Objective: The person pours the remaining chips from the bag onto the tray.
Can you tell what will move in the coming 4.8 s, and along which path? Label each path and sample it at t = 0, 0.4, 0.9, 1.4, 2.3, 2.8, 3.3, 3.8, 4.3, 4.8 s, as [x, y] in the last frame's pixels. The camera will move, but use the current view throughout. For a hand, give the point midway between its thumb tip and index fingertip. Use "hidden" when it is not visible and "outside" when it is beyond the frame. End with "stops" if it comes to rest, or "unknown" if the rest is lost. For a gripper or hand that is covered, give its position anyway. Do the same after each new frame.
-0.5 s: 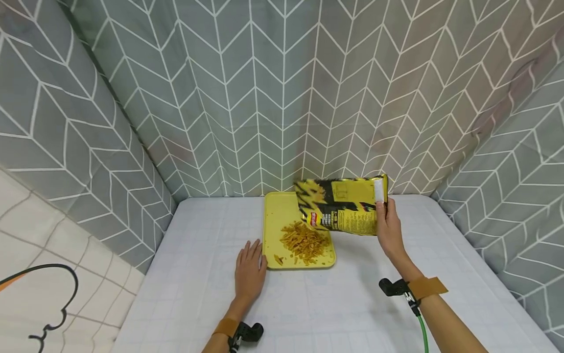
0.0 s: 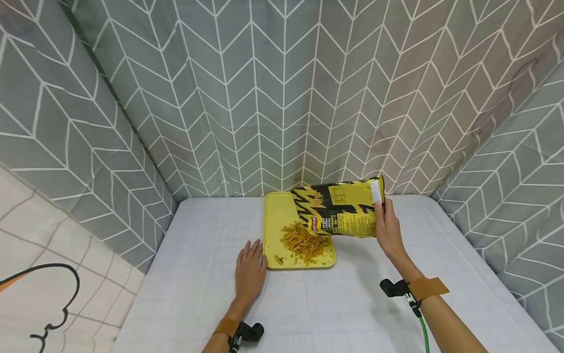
yellow and black chip bag: [340, 208] [341, 207] [349, 200] [352, 199] [339, 209] [337, 208] [340, 202] [347, 196] [336, 209] [340, 204]

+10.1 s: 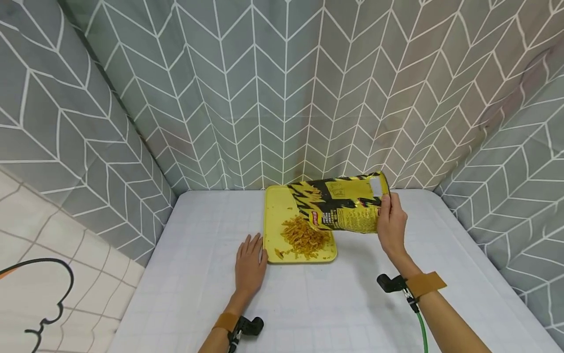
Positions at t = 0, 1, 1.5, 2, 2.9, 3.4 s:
yellow and black chip bag: [341, 204] [362, 186] [350, 194] [358, 199] [371, 207] hidden
right hand: [385, 197] [396, 195] [388, 196] unknown

